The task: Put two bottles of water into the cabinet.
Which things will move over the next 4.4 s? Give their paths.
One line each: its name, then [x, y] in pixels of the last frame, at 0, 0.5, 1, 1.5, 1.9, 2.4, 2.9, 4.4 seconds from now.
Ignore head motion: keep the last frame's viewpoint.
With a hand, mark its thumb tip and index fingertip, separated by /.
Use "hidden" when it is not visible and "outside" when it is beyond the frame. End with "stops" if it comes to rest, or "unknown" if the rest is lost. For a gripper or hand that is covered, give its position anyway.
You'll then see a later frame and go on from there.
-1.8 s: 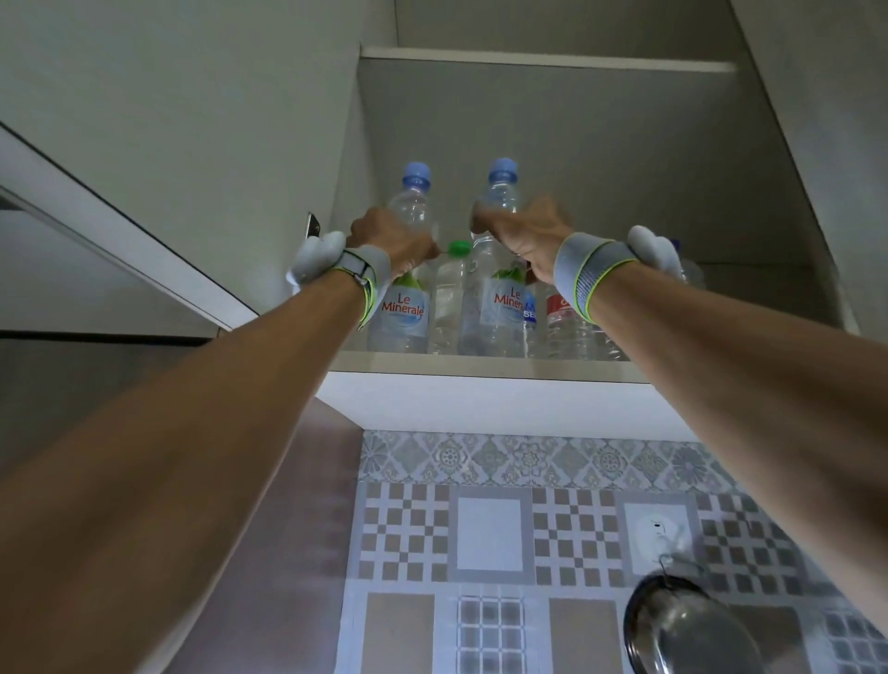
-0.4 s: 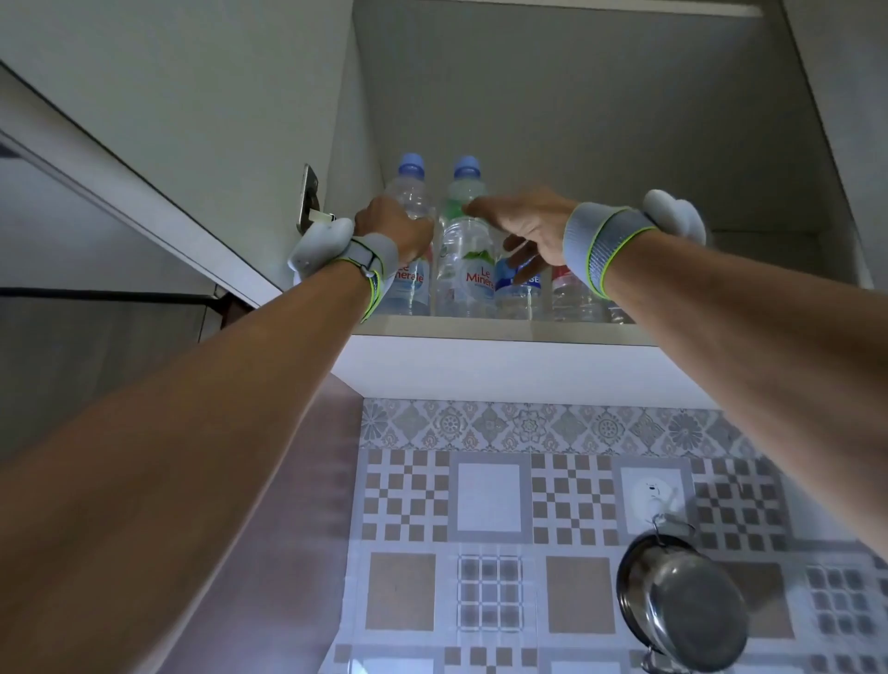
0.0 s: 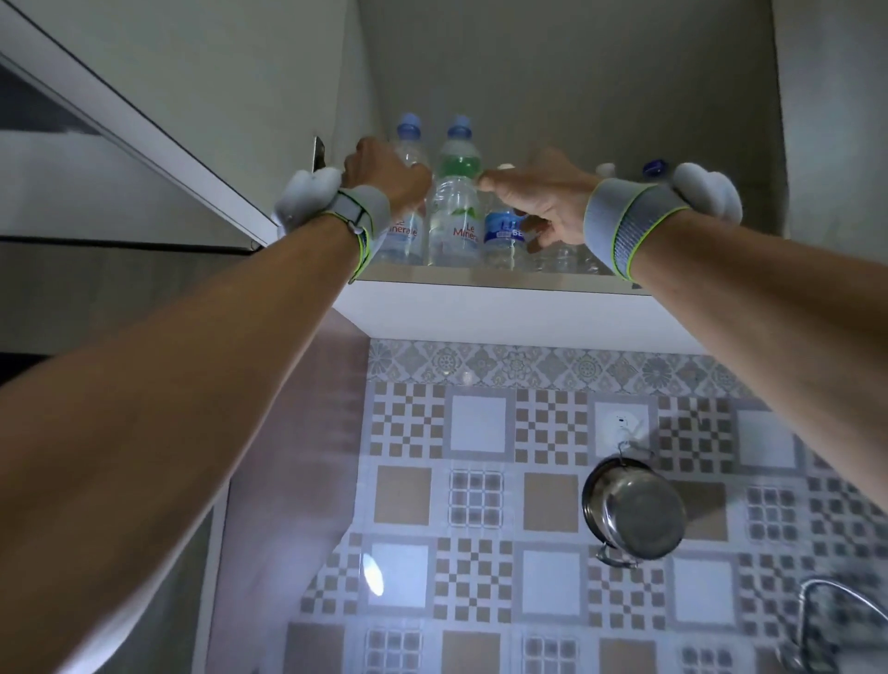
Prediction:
left hand: [425, 150]/[388, 160] [469, 159]/[399, 176] [418, 315]/[351, 330] outside outside outside outside outside
right hand: [470, 177]/[492, 190] [545, 213]/[560, 232] [490, 385]/[528, 380] outside/[451, 670] outside outside outside outside

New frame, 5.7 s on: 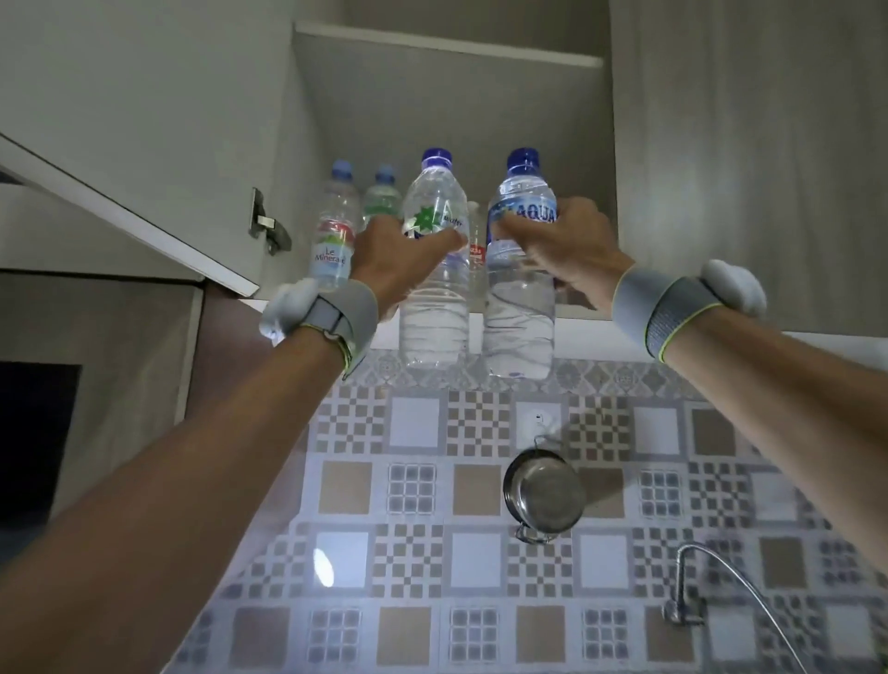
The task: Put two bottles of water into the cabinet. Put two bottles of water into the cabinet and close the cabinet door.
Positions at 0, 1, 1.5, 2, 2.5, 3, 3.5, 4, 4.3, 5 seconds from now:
water bottle with green flower label: [434, 260] [438, 230] [437, 239] [438, 239] [432, 241] stops
Aqua water bottle: [520, 264] [492, 221] [479, 234] [474, 241] [466, 245] [463, 245] [462, 243] [472, 231] stops
left hand: [461, 232]/[439, 239] [463, 218]/[438, 219] [453, 225]/[436, 225] [458, 242]/[442, 230] [455, 261]/[428, 244] [448, 262]/[422, 249] [444, 253]/[416, 247] [409, 289]/[369, 284] [352, 409]/[303, 438] outside
right hand: [496, 224]/[509, 235] [471, 185]/[490, 188] [461, 209]/[486, 211] [457, 220]/[483, 237] [450, 261]/[473, 256] [451, 268]/[470, 266] [458, 267]/[477, 253] [453, 314]/[485, 311] [415, 422]/[453, 432] outside

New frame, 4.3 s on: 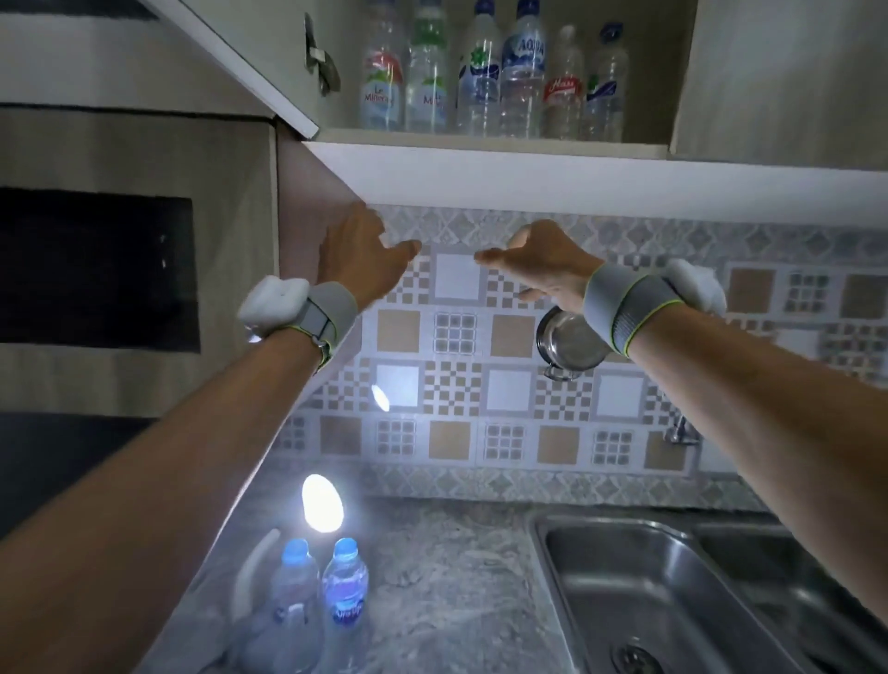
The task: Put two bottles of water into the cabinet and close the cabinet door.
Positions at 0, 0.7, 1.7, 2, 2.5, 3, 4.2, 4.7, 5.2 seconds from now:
Nestle Pure Life water bottle: [296, 606] [296, 606] [290, 610] [292, 610] [316, 608] [376, 525] [555, 147] [577, 34] [575, 42]
Nestle Pure Life water bottle: [344, 600] [344, 600] [337, 609] [351, 608] [393, 585] [468, 505] [667, 139] [661, 48] [653, 31]
left hand: [420, 235]/[379, 261] [321, 495]/[291, 486] [312, 647]/[285, 599] [314, 630]/[296, 599] [343, 611]/[316, 597] [402, 524]/[377, 497] [609, 106]/[551, 137] outside/[575, 15] [614, 3]/[577, 20]
right hand: [472, 250]/[503, 262] [351, 505]/[383, 477] [316, 620]/[352, 591] [334, 613]/[361, 592] [377, 582]/[403, 558] [448, 487]/[476, 461] [631, 97]/[646, 104] [635, 3]/outside outside

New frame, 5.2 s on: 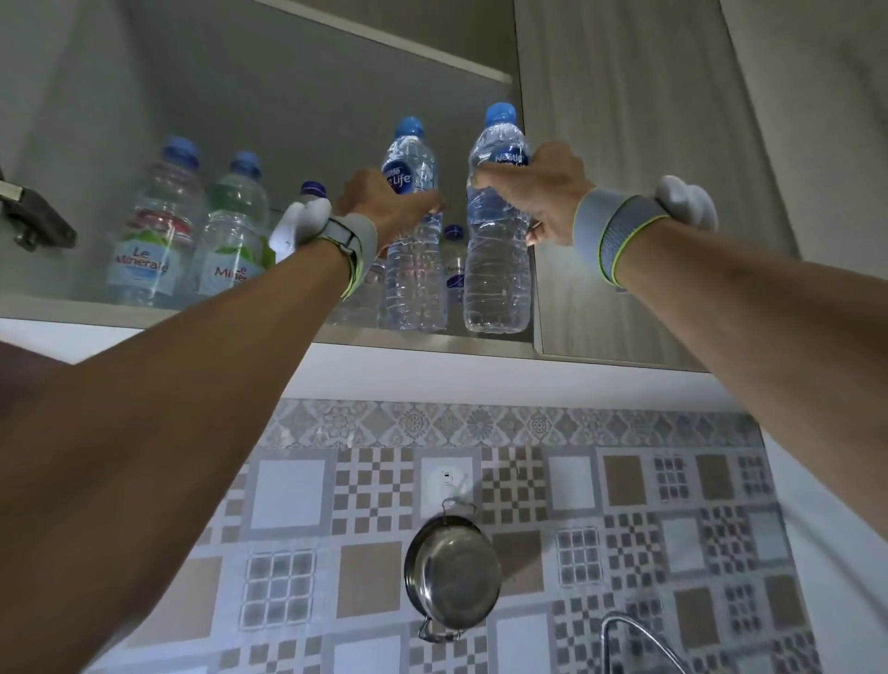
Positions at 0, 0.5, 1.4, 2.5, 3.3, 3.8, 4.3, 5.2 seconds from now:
Nestle Pure Life water bottle: [412, 227] [418, 253] [419, 259] [408, 262] stops
Nestle Pure Life water bottle: [498, 220] [482, 239] [468, 264] stops
cabinet door: [25, 63] [25, 63] [25, 63] [25, 63] [25, 63] [25, 63] outside outside
left hand: [450, 195]/[412, 205] [448, 225]/[414, 230] [447, 283]/[406, 264] [410, 260]/[377, 265] outside unknown
right hand: [468, 181]/[493, 178] [450, 198]/[478, 198] [475, 277]/[481, 264] [484, 258]/[499, 254] outside/[377, 45] unknown

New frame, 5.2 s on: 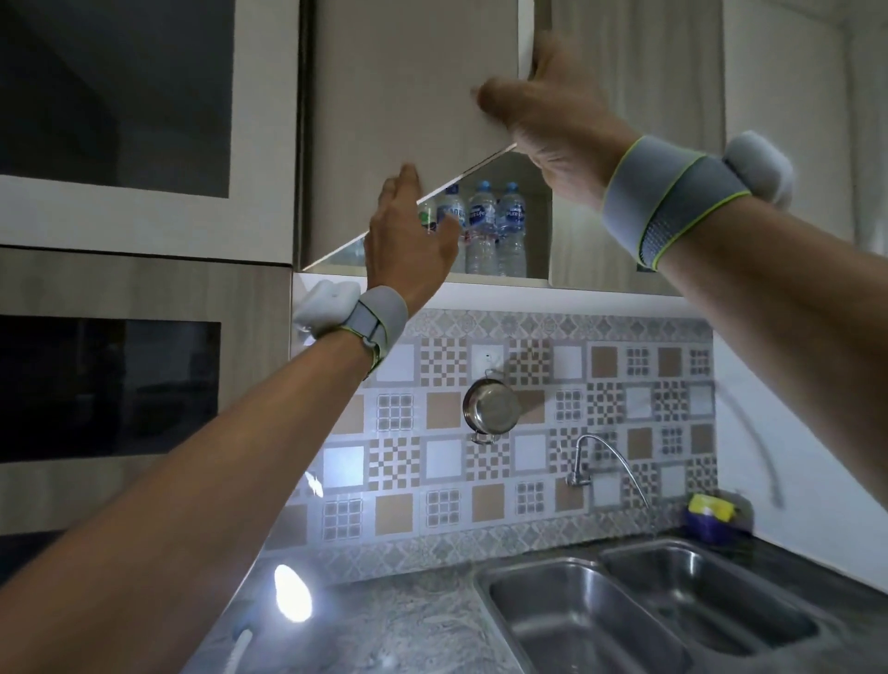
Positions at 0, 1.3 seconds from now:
cabinet door: [413, 90] [409, 151]
left hand: [447, 211]/[404, 161] [509, 262]/[496, 236]
right hand: [476, 94]/[485, 78] [565, 244]/[574, 229]

